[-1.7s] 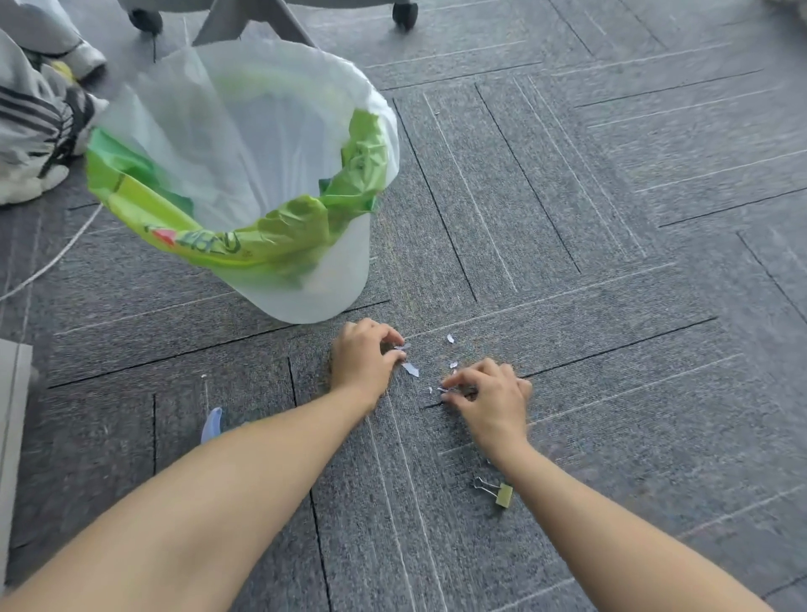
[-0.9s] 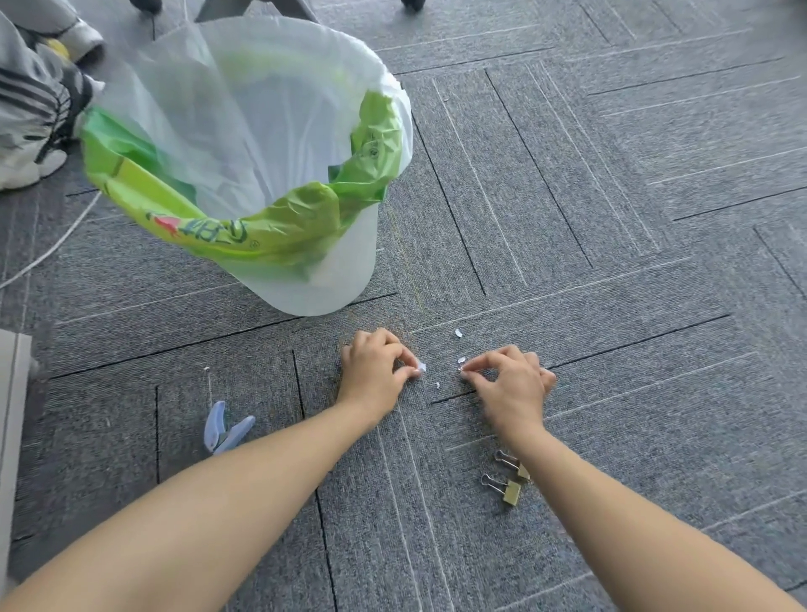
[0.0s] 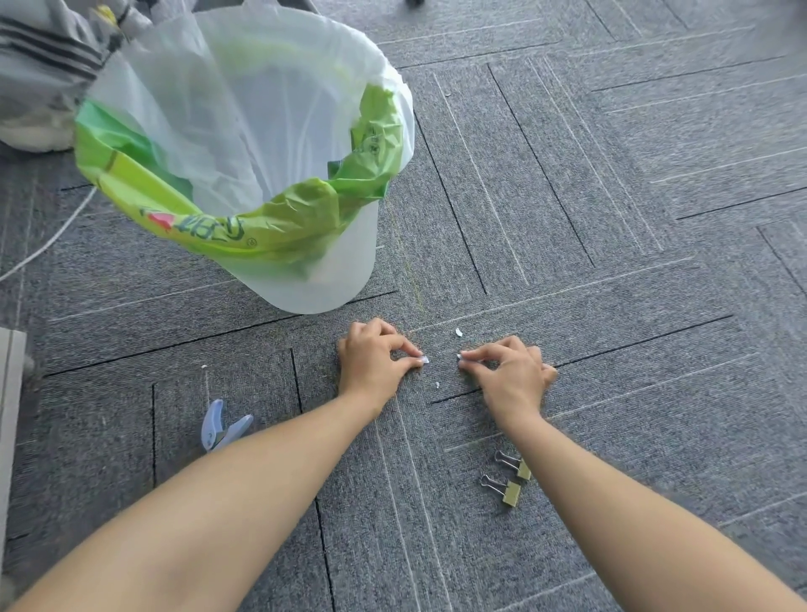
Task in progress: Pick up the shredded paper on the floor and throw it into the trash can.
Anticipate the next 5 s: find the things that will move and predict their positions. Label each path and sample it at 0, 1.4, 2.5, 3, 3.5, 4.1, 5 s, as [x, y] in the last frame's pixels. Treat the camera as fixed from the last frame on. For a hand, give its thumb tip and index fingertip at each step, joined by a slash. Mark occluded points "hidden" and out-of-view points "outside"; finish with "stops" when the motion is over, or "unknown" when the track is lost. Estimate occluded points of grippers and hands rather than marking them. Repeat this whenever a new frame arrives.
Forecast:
tiny white paper scrap: [438, 385] [443, 387] [394, 387] [406, 385] [364, 370] [195, 155] hidden
small white paper scrap: [459, 357] [459, 357] [463, 360] [461, 363] [402, 363] hidden hidden
small white paper scrap: [459, 366] [507, 410] stops
left hand: [430, 357]/[420, 351] [448, 380]/[442, 378] [394, 380]/[391, 383] [408, 377]/[404, 380] [364, 368]/[361, 367] [173, 116]/[195, 135] [430, 211]/[448, 198]
right hand: [457, 357]/[464, 357] [452, 325]/[459, 318] [457, 361]/[471, 349] [460, 360]/[469, 362] [404, 352]/[411, 347] [304, 120]/[285, 124] [488, 213]/[485, 199]

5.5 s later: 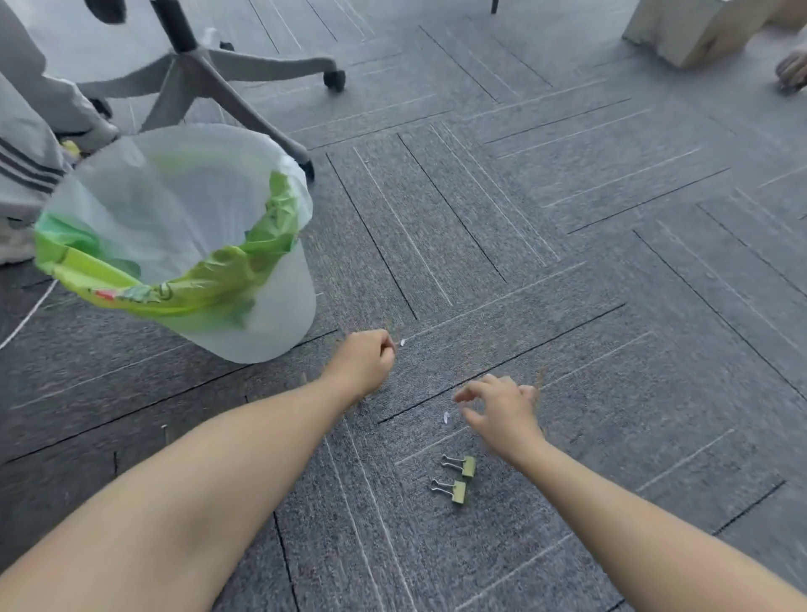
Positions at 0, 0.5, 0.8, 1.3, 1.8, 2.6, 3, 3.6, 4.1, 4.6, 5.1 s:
left hand: [387, 345]/[392, 355] [404, 337]/[404, 334] [409, 351]/[401, 340] [412, 343]/[402, 343] [394, 347]/[388, 347] [339, 394]/[337, 393] [145, 189]/[139, 194] [67, 244]/[117, 210] [240, 415]/[250, 394] [290, 409]/[290, 392] [299, 404]/[301, 394]
right hand: [455, 401]/[453, 394] [441, 417]/[452, 406] [441, 415]/[447, 399] [445, 410]/[450, 401] [440, 412]/[449, 408] [403, 345]/[404, 343] [188, 180]/[185, 184] [185, 227]/[157, 217] [340, 365]/[339, 360] [389, 350]/[396, 339] [391, 340]/[398, 343]

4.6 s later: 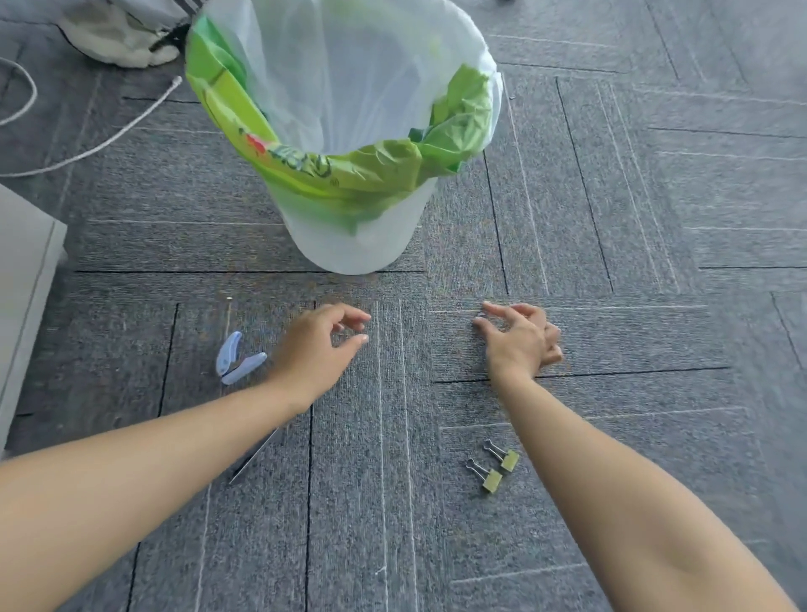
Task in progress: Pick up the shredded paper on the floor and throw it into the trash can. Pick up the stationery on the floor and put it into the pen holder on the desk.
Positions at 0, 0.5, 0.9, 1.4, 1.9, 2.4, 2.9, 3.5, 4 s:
light blue mini stapler: [236, 361] [236, 361] [236, 361] [236, 361] [236, 361] [224, 346] [175, 407] [321, 467] [399, 475]
slim metal utility knife: [252, 457] [252, 457] [252, 457] [252, 457] [252, 457] [252, 457] [256, 451] [410, 436] [415, 451]
left hand: [366, 337]/[371, 319] [377, 335]/[382, 326] [336, 314]/[346, 309] [238, 309]/[248, 308] [232, 340]/[235, 318] [245, 350]/[237, 354] [210, 416]/[170, 372] [316, 475]/[355, 418] [416, 499]/[425, 438]
right hand: [472, 315]/[482, 306] [477, 305]/[482, 311] [474, 318]/[476, 321] [325, 46]/[327, 61] [334, 77]/[317, 40] [274, 312]/[241, 305] [300, 427]/[288, 418] [435, 447]/[434, 446] [410, 451]/[419, 451]

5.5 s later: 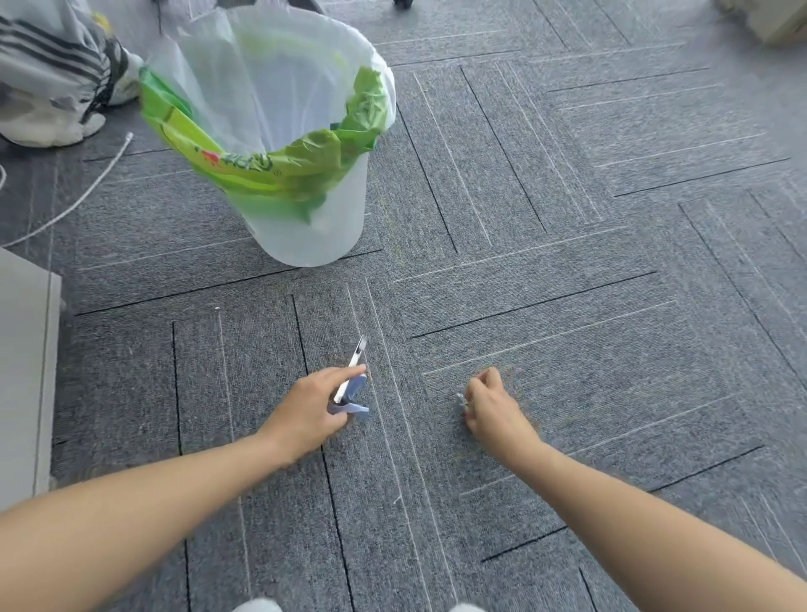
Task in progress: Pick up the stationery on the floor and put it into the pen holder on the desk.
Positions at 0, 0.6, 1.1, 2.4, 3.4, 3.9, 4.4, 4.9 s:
light blue mini stapler: [352, 395] [336, 379] [343, 394] hidden hidden hidden hidden hidden
slim metal utility knife: [351, 370] [326, 354] [335, 371] hidden hidden hidden hidden hidden
yellow binder clip: [464, 403] [438, 409] [438, 408] hidden hidden hidden hidden hidden
yellow binder clip: hidden [450, 392] [445, 410] hidden hidden hidden hidden hidden
left hand: [354, 414]/[367, 365] [353, 404]/[344, 347] [363, 409]/[353, 364] unknown
right hand: [469, 408]/[465, 401] [460, 390]/[444, 386] [431, 420]/[427, 402] unknown

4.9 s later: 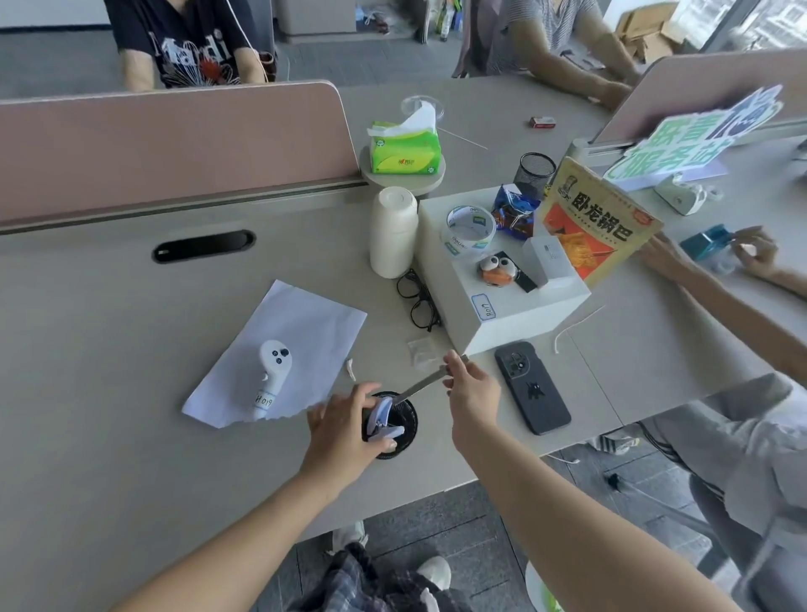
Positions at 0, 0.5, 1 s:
slim metal utility knife: [422, 384] [398, 415] [408, 403]
left hand: [397, 438]/[382, 389] [389, 455]/[361, 388] [399, 445]/[370, 387]
right hand: [451, 354]/[441, 369] [401, 396]/[401, 396] [404, 398]/[416, 377]

